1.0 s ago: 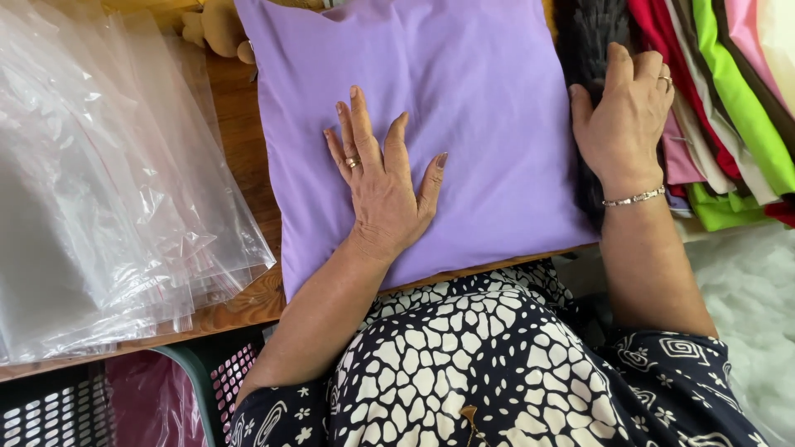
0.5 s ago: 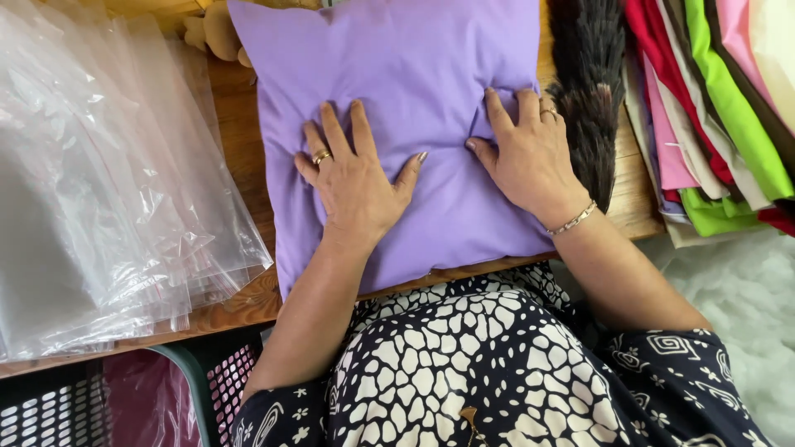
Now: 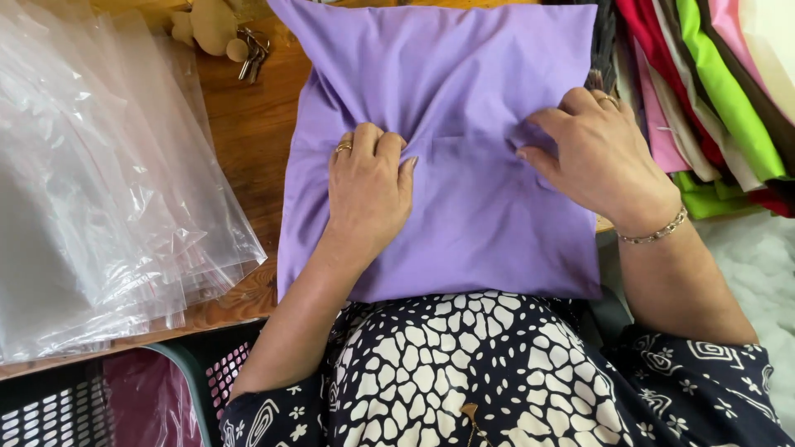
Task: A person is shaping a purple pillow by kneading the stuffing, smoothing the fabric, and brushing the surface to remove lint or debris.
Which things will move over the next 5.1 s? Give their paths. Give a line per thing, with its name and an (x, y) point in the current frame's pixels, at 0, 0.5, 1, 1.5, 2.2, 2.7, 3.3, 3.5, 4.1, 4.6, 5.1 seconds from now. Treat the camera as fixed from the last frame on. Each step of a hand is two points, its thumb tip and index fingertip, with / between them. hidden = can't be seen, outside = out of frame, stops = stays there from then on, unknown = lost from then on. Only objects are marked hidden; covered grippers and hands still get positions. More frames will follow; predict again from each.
purple pillow: (437, 151) (433, 152) (432, 151) (429, 148) (431, 149) (433, 147) (434, 150) (435, 147) (429, 149) (431, 157) (429, 175)
left hand: (410, 162)/(394, 148) (427, 177)/(372, 112) (432, 192)/(400, 135) (406, 177)/(337, 122) (379, 138)/(308, 101) (378, 141)/(315, 102) (382, 147)/(321, 100) (390, 153)/(334, 100) (389, 150)/(332, 101) (388, 149)/(332, 103) (378, 154)/(333, 119)
right hand: (521, 152)/(529, 125) (460, 144)/(474, 86) (429, 133)/(444, 73) (440, 107)/(470, 33) (457, 99)/(475, 79) (419, 148)/(427, 82) (447, 96)/(474, 18) (459, 84)/(476, 67) (457, 85)/(476, 61) (474, 109)/(479, 86) (450, 164)/(412, 170)

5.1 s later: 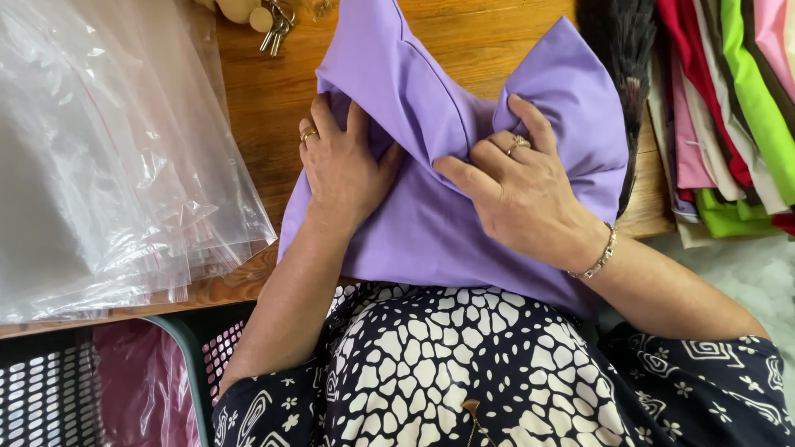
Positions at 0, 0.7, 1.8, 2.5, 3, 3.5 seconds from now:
purple pillow: (457, 168) (467, 159) (492, 140) (512, 123) (502, 116) (504, 122)
left hand: (403, 141)/(359, 100) (399, 142)/(356, 90) (480, 181)/(460, 120) (378, 111)/(360, 98) (247, 113)/(207, 87) (223, 142)/(178, 87)
right hand: (485, 158)/(444, 161) (473, 152)/(476, 170) (462, 236)/(471, 134) (533, 176)/(551, 71) (493, 135)/(527, 62) (537, 126)/(539, 59)

